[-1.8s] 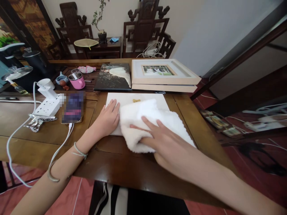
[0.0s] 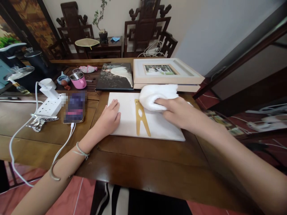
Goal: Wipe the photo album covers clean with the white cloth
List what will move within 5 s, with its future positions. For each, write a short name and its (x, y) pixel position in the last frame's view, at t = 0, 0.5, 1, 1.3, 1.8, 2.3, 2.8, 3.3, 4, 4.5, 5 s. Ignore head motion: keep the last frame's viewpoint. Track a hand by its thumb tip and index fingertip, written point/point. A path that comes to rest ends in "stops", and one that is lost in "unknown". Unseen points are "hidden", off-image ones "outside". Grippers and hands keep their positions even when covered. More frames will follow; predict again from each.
white fluffy cloth: (161, 99) (180, 128) (170, 101) (186, 138) (169, 104) (192, 152) (172, 115) (175, 139) (159, 107) (160, 133) (161, 103)
right hand: (169, 110)/(153, 108) (191, 153)/(167, 148) (172, 115)/(157, 111) (198, 163)/(169, 157) (174, 121)/(160, 119) (193, 170)/(174, 175) (185, 136)/(166, 132) (179, 161)/(161, 165) (158, 122)/(141, 116) (163, 159)/(144, 158) (157, 118)/(143, 113)

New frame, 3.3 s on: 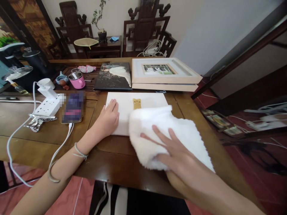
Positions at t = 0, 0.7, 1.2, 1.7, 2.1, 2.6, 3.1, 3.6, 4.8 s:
white fluffy cloth: (167, 139) (152, 107) (153, 132) (154, 103) (155, 130) (150, 118) (150, 106) (145, 131) (161, 104)
left hand: (117, 114)/(119, 104) (115, 113)/(117, 104) (115, 116)/(120, 106) (115, 113)/(117, 104) (116, 113)/(118, 104) (116, 113)/(119, 104) (116, 113)/(118, 101) (113, 100)/(116, 94) (115, 113)/(116, 104)
right hand: (170, 161)/(154, 165) (152, 122)/(135, 116) (155, 158)/(137, 157) (150, 118)/(137, 113) (162, 157)/(144, 156) (146, 140)/(130, 135) (148, 123)/(134, 117) (148, 159)/(130, 160) (162, 123)/(148, 118)

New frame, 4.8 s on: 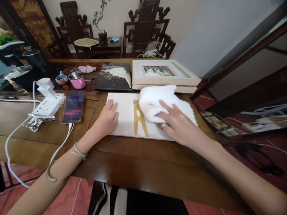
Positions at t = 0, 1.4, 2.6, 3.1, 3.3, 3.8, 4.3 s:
white fluffy cloth: (164, 105) (173, 126) (161, 106) (162, 135) (156, 123) (150, 109) (154, 114)
right hand: (164, 123)/(150, 119) (174, 151)/(159, 149) (159, 121)/(147, 116) (159, 160)/(144, 159) (163, 151)/(147, 152) (146, 128)/(131, 123) (156, 134)/(138, 129)

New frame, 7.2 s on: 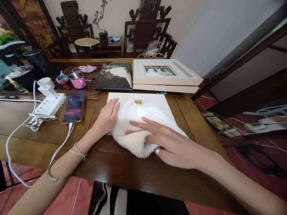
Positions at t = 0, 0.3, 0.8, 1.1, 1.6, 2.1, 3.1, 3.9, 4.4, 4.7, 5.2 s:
white fluffy cloth: (144, 127) (144, 107) (147, 131) (152, 105) (154, 135) (149, 121) (149, 124) (153, 122) (148, 108) (149, 120) (148, 108)
left hand: (118, 103)/(120, 100) (121, 107)/(120, 99) (122, 106)/(121, 100) (121, 110)/(119, 102) (117, 115)/(121, 105) (117, 115)/(120, 105) unknown
right hand: (161, 147)/(134, 146) (144, 123)/(129, 119) (161, 160)/(140, 163) (151, 122)/(138, 118) (151, 160)/(133, 156) (164, 142)/(143, 141) (160, 146)/(138, 143) (156, 147)/(141, 149) (152, 127)/(135, 122) (150, 143)/(134, 141) (156, 125)/(139, 123)

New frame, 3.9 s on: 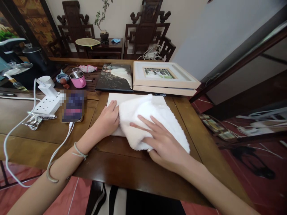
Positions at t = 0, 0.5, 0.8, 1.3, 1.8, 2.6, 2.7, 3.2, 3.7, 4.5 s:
white fluffy cloth: (152, 124) (148, 110) (149, 121) (147, 110) (158, 138) (159, 119) (163, 127) (163, 133) (156, 141) (155, 118)
right hand: (154, 147)/(140, 149) (151, 128)/(134, 123) (148, 143)/(133, 141) (155, 126)/(139, 124) (162, 162)/(149, 165) (159, 138)/(147, 138) (163, 148)/(153, 152) (164, 154)/(154, 157) (154, 164)/(142, 164) (151, 137)/(138, 134)

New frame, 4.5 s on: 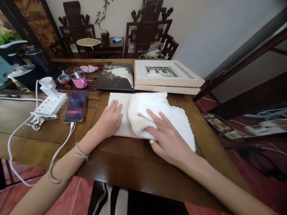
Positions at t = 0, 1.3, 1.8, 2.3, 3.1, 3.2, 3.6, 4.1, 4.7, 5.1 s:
white fluffy cloth: (159, 118) (159, 130) (157, 118) (158, 138) (164, 139) (164, 141) (163, 136) (157, 132) (160, 141) (164, 111)
right hand: (156, 138)/(142, 134) (160, 156)/(145, 156) (160, 139)/(141, 133) (163, 165)/(146, 165) (165, 165)/(154, 170) (166, 168)/(155, 174) (164, 165)/(143, 159) (167, 156)/(141, 147) (164, 167)/(150, 169) (162, 128)/(151, 126)

